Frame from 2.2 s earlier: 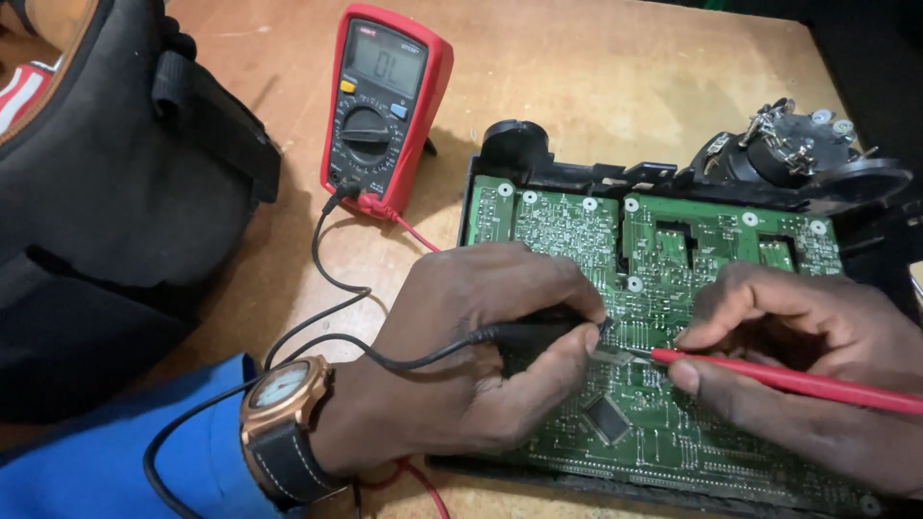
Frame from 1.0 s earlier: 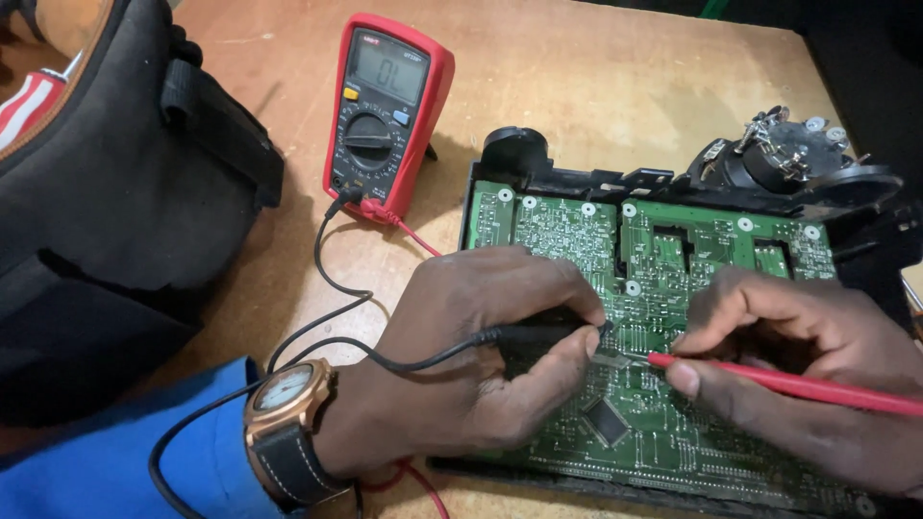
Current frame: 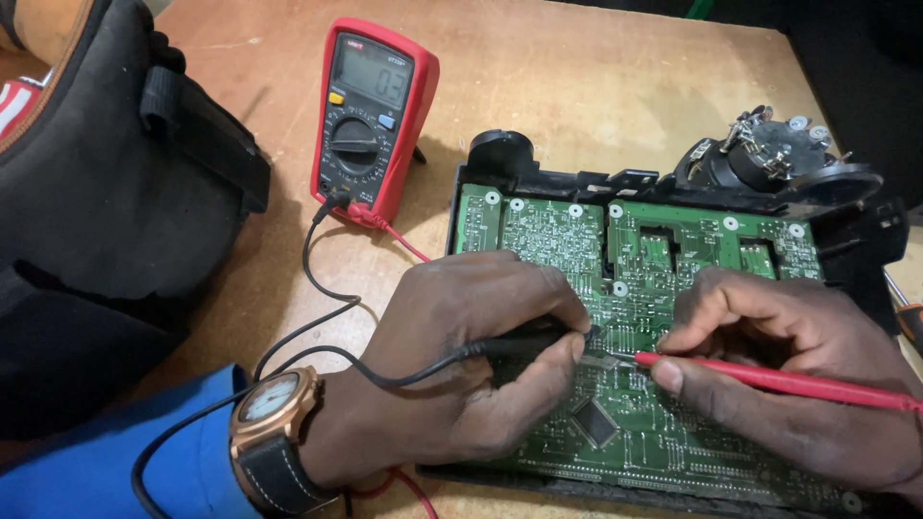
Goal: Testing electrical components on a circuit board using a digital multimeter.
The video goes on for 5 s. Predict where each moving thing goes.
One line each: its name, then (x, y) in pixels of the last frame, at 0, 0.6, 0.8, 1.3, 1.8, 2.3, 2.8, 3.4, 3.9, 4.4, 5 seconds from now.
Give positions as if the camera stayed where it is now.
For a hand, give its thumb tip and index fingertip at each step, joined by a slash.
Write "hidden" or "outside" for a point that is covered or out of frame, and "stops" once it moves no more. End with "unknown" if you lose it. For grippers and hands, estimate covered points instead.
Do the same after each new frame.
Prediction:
black multimeter probe: (534, 342) (536, 339) (535, 341) (535, 343) (536, 357) (540, 359) (545, 362) stops
red multimeter probe: (779, 381) (781, 382) (779, 383) (779, 386) (782, 363) (785, 365) (791, 363) stops
left hand: (581, 340)/(582, 338) (586, 339)/(585, 333) (584, 340)/(584, 337) (585, 337)/(584, 336) (592, 358)/(593, 353) (595, 358)/(597, 356) (600, 364)/(601, 357) (599, 363)/(602, 354) (600, 364)/(599, 355) stops
right hand: (651, 372)/(669, 374) (660, 372)/(677, 377) (662, 374)/(675, 377) (660, 381)/(674, 377) (660, 352)/(679, 350) (663, 350)/(682, 348) (666, 345)/(689, 348) (668, 350)/(687, 355) (666, 350)/(685, 351) (670, 343)/(694, 342) (668, 350)/(690, 350)

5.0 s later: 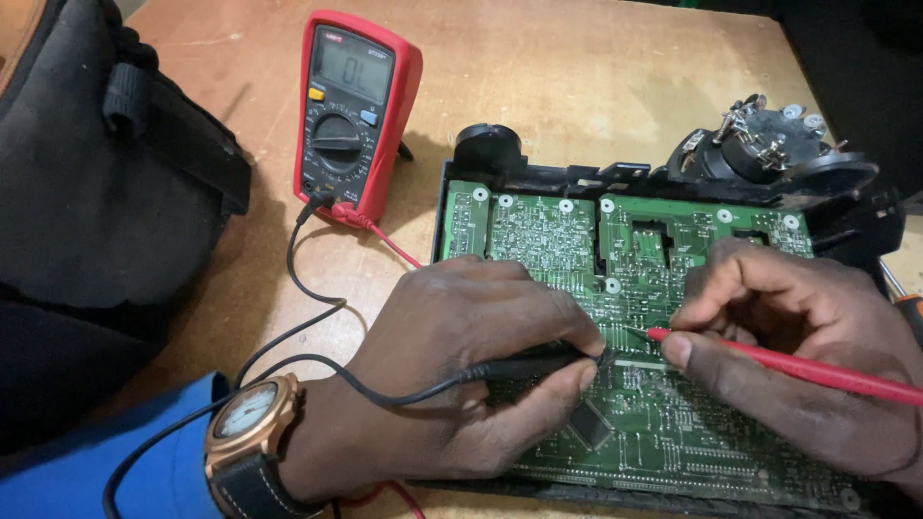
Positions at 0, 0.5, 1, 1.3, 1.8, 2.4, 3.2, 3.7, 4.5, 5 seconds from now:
black multimeter probe: (539, 366) (546, 365) (548, 368) (547, 368) (546, 367) (548, 374) (655, 308) (641, 294) (635, 307) (636, 310)
red multimeter probe: (787, 365) (796, 360) (792, 366) (791, 370) (791, 370) (793, 369) (884, 360) (892, 412) (884, 427) (890, 429)
left hand: (596, 370)/(594, 355) (601, 367)/(601, 354) (603, 374)/(603, 360) (604, 372)/(605, 363) (604, 371)/(605, 362) (604, 374)/(602, 370) (746, 360)/(743, 331) (708, 324)/(712, 306) (695, 330)/(712, 315) (697, 336)/(711, 318)
right hand: (663, 346)/(684, 346) (671, 340)/(701, 340) (664, 348)/(692, 355) (663, 348)/(690, 355) (660, 352)/(690, 355) (667, 346)/(693, 352) (747, 344)/(754, 323) (759, 373)/(764, 370) (746, 389)/(751, 381) (750, 390)/(757, 385)

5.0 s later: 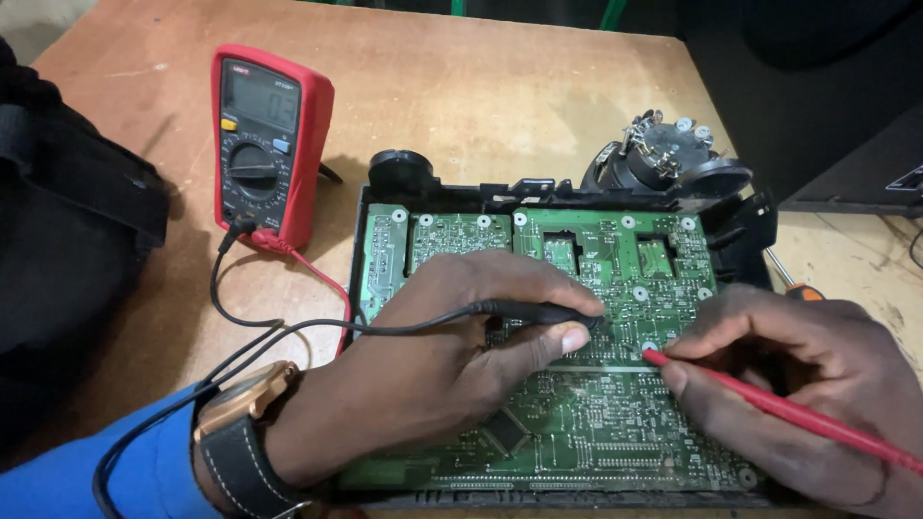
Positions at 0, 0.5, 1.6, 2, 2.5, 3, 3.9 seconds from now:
black multimeter probe: (539, 313) (553, 327) (546, 326) (552, 323) (556, 330) (556, 333) (559, 343)
left hand: (589, 333)/(608, 315) (593, 353)/(625, 320) (590, 349)/(621, 317) (590, 349)/(622, 310) (589, 354)/(624, 317) (591, 355)/(620, 319) (593, 364)/(628, 323)
right hand: (661, 380)/(666, 375) (665, 371)/(677, 371) (661, 388)/(670, 370) (698, 379)/(691, 360) (666, 374)/(684, 375) (671, 379)/(683, 368) (683, 373)/(688, 365)

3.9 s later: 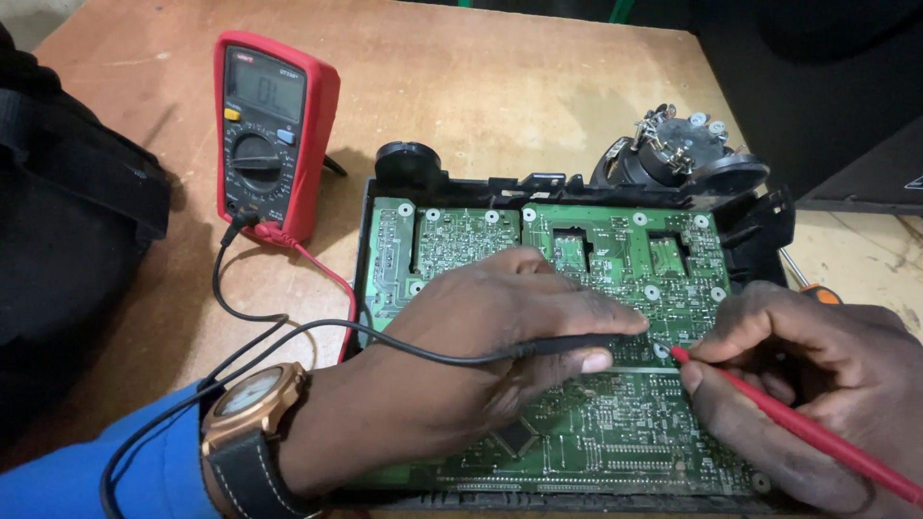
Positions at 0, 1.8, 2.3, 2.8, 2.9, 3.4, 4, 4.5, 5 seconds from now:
black multimeter probe: (573, 342) (591, 314) (580, 317) (577, 315) (571, 312) (571, 294) (573, 300) (567, 304) (568, 289)
red multimeter probe: (789, 418) hidden (770, 328) (772, 321) (780, 315) (757, 304) (763, 315) (744, 269) (737, 276)
left hand: (608, 363)/(644, 321) (603, 335)/(637, 291) (597, 331)/(631, 322) (605, 335)/(631, 299) (604, 326)/(631, 297) (598, 314)/(627, 270) (601, 312)/(628, 271) (604, 319)/(628, 276) (599, 307)/(624, 263)

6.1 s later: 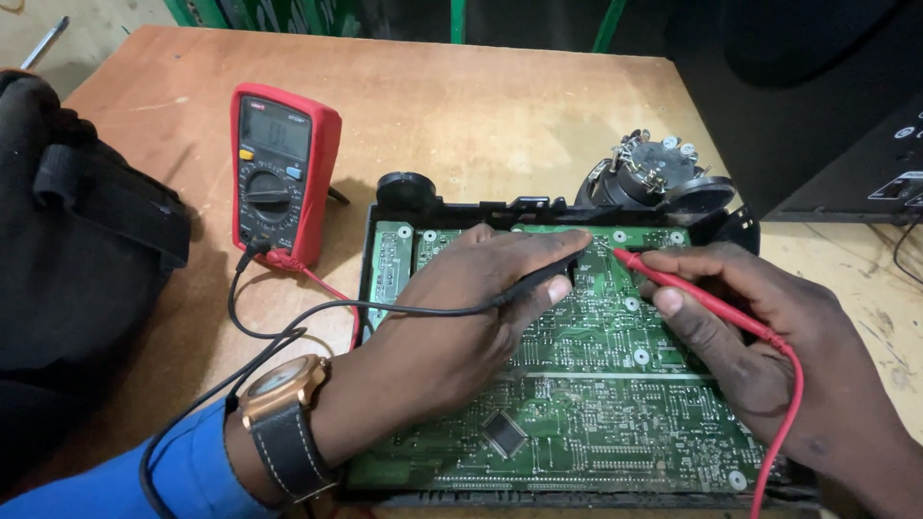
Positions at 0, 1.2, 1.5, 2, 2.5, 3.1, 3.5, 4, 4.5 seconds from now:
black multimeter probe: (539, 277) (542, 297) (528, 255) (455, 302) (458, 315) stops
red multimeter probe: (698, 294) (701, 295) (700, 296) (712, 290) (657, 330) (641, 340) stops
left hand: (562, 287)/(589, 234) (568, 294)/(606, 249) (557, 270)/(587, 220) (492, 314)/(511, 280) (481, 321)/(507, 287) (486, 321)/(508, 287) stops
right hand: (653, 298)/(637, 268) (658, 301)/(644, 269) (660, 305)/(643, 264) (672, 296)/(660, 243) (599, 329)/(588, 293) (591, 340)/(579, 297) (585, 341)/(569, 292) (588, 343)/(569, 294) (593, 338)/(576, 289)

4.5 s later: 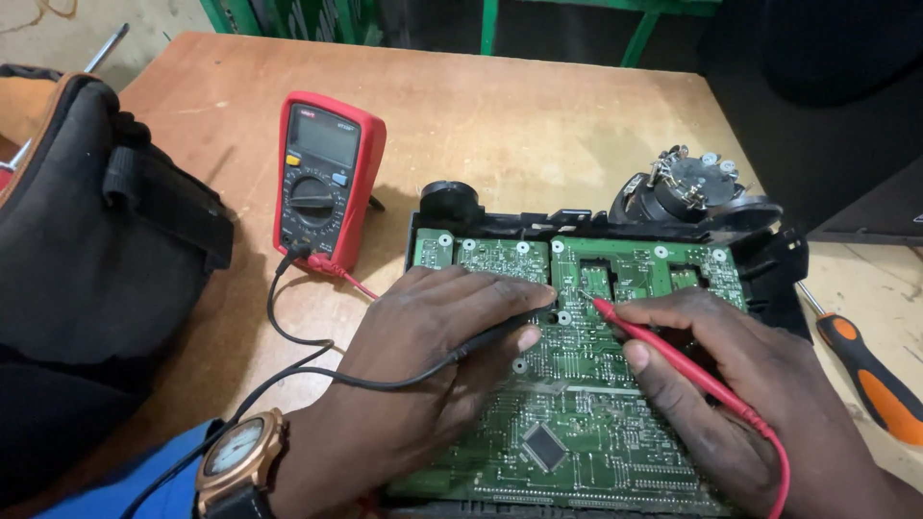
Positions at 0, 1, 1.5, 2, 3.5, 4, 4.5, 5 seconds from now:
black multimeter probe: (505, 327) (482, 347) (497, 387) (493, 380) (498, 380) (501, 385) stops
red multimeter probe: (678, 359) (732, 376) (719, 395) (709, 390) (714, 394) (718, 395) stops
left hand: (537, 334)/(557, 298) (536, 356)/(541, 347) (555, 395)/(556, 386) (551, 387)/(551, 390) (552, 387)/(554, 389) (559, 393)/(558, 385) stops
right hand: (632, 354)/(612, 304) (656, 376)/(627, 337) (632, 387)/(613, 365) (628, 378)/(604, 359) (631, 385)/(606, 363) (637, 381)/(616, 364) (637, 381)/(617, 367) (640, 379)/(624, 368)

